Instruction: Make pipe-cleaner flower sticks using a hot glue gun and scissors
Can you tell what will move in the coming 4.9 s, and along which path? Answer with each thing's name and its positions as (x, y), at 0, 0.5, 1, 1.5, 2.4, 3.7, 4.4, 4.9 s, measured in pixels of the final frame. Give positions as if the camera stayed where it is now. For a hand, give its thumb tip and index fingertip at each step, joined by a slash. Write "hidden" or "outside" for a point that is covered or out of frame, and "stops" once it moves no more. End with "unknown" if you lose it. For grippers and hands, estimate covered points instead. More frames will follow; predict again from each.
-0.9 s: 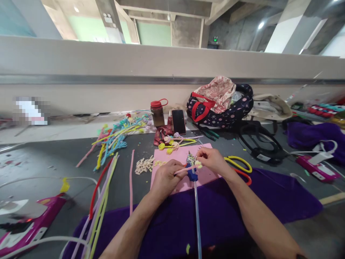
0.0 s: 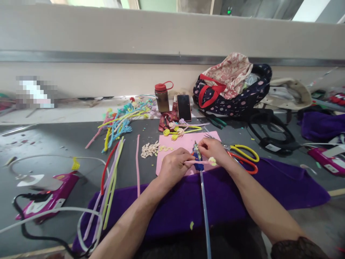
pink pipe-cleaner stick with pale yellow flower: (201, 163) (190, 152) (194, 154) (197, 157) (191, 153) (190, 151) stops
left hand: (193, 161)/(197, 160) (191, 156)/(193, 155) (192, 159)/(194, 160) (194, 161)/(195, 162) (189, 157)/(189, 159) (188, 156)/(189, 157) stops
right hand: (201, 148)/(199, 150) (204, 142)/(206, 149) (199, 150)/(196, 151) (200, 153)/(198, 154) (205, 145)/(205, 153) (207, 145)/(202, 147) (205, 145)/(208, 148) (202, 147)/(205, 154)

